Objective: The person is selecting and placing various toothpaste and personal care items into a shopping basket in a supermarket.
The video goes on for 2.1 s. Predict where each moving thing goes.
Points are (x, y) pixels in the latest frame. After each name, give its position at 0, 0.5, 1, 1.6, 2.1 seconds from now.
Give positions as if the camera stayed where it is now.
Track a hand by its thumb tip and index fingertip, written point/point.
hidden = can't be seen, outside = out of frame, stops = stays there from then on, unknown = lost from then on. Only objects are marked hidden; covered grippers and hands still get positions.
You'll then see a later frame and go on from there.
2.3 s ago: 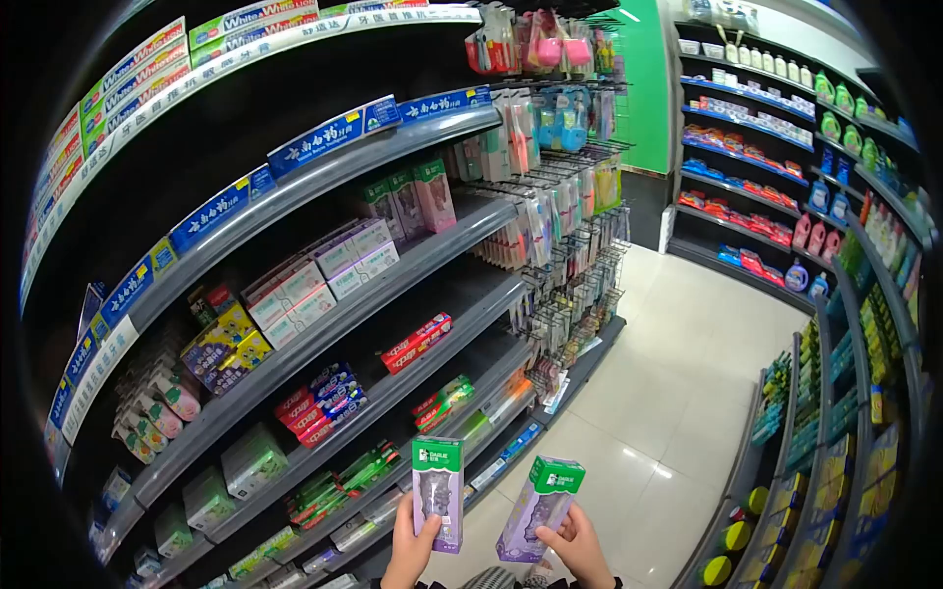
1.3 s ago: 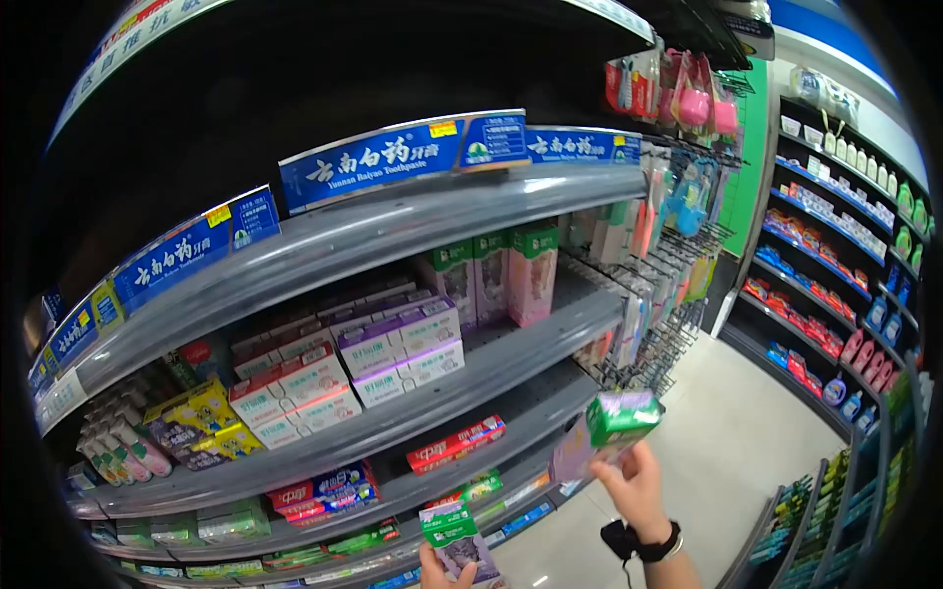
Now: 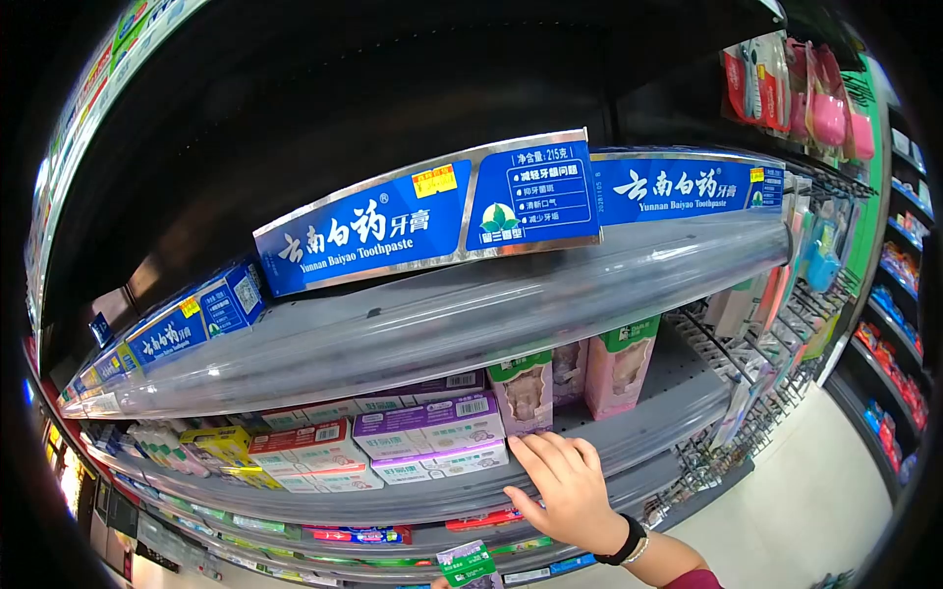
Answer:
purple and green Darlie toothpaste box: (471, 568) (526, 542) (604, 404) (584, 388) (579, 380)
left hand: outside/(448, 576) (523, 575)/(488, 539) outside/(498, 557) outside/(496, 566) outside/(515, 560)
right hand: (514, 485)/(517, 441) (534, 570)/(537, 531) (596, 439)/(618, 393) (591, 421)/(618, 381) (598, 414)/(614, 380)

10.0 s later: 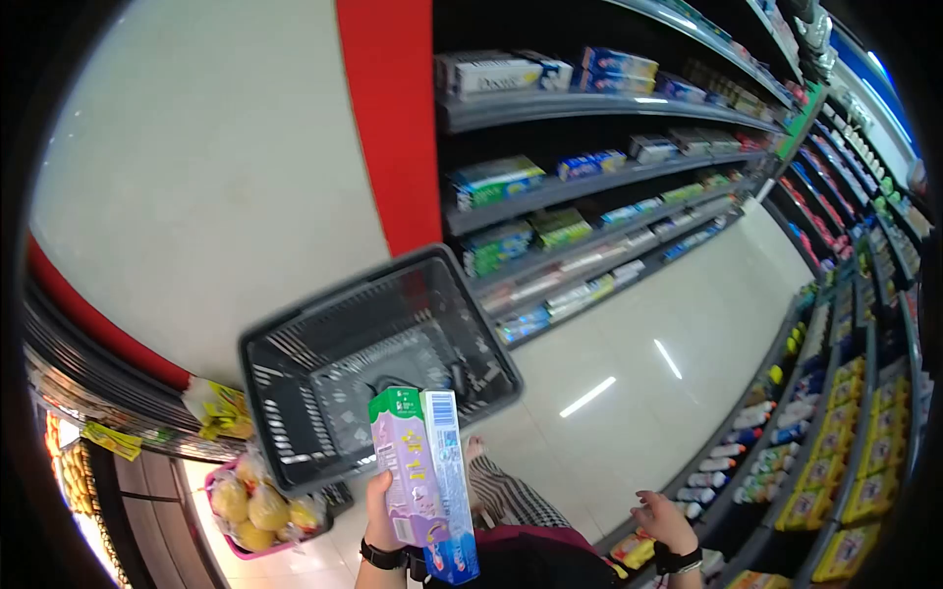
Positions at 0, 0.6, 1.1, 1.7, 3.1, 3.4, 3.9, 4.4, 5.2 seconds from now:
purple and green Darlie toothpaste box: (402, 464) (713, 411) (799, 384) (817, 283) (829, 236) (819, 197) (794, 144) (791, 115) (786, 112)
blue and white Crest toothpaste box: (448, 486) (692, 461) (758, 368) (790, 299) (785, 213) (780, 190) (759, 169) (763, 172) (767, 173)
left hand: (378, 469)/(415, 447) (775, 408)/(759, 386) (835, 376)/(828, 354) (824, 265)/(816, 255) (805, 192)/(800, 189) (795, 171)/(790, 168) (780, 152)/(774, 149) (787, 155)/(781, 154) (790, 156)/(784, 154)
right hand: (632, 511)/(639, 494) (802, 440)/(800, 417) (838, 380)/(845, 370) (838, 261)/(836, 260) (834, 222)/(828, 224) (821, 188)/(819, 188) (800, 141)/(795, 138) (795, 120)/(793, 113) (790, 118)/(789, 113)

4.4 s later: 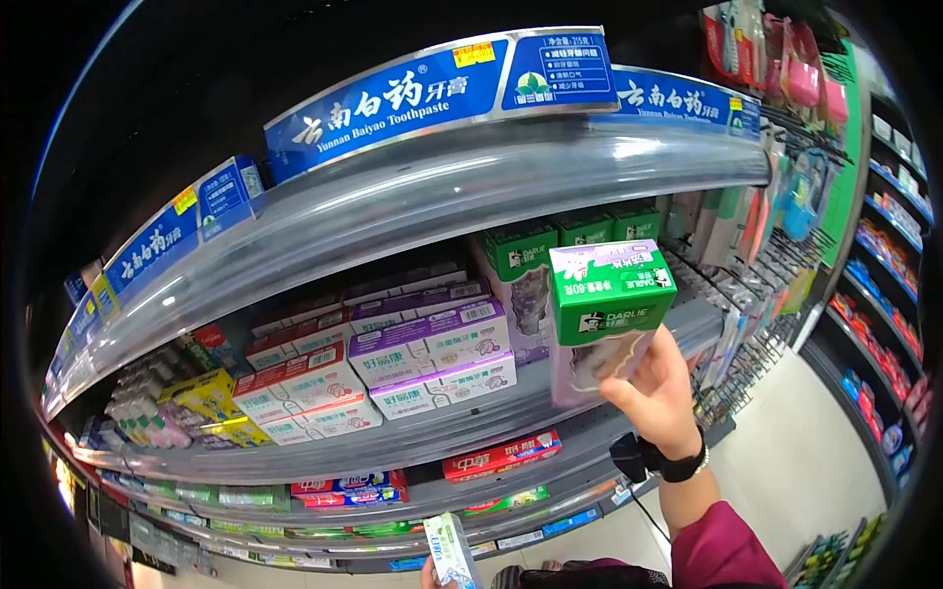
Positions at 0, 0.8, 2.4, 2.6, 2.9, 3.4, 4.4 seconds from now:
purple and green Darlie toothpaste box: (604, 324) (558, 313) (575, 367) (575, 367) hidden hidden hidden
blue and white Crest toothpaste box: (451, 554) (496, 553) (501, 562) outside outside hidden (106, 515)
left hand: (453, 585)/(441, 565) (500, 584)/(479, 564) outside/(500, 578) outside outside unknown
right hand: (598, 389)/(609, 305) (580, 356)/(594, 302) (537, 546)/(526, 525) (479, 575)/(471, 575) outside unknown

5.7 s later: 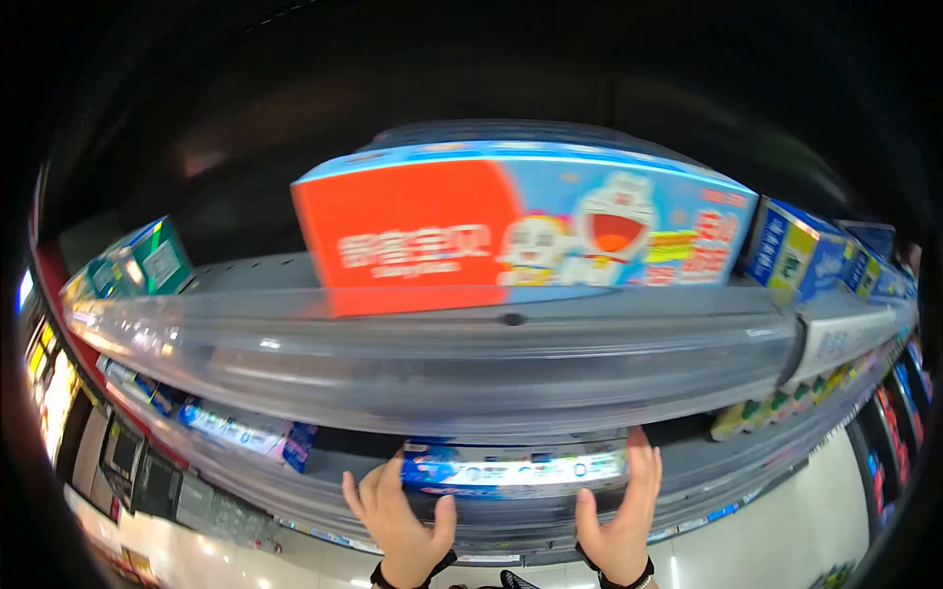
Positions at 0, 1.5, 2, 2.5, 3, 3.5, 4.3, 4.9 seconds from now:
blue and white Crest toothpaste box: (516, 470) (520, 559) (520, 559) hidden hidden hidden hidden hidden
left hand: (447, 495)/(396, 456) (430, 582)/(393, 563) unknown
right hand: (584, 492)/(633, 437) outside unknown

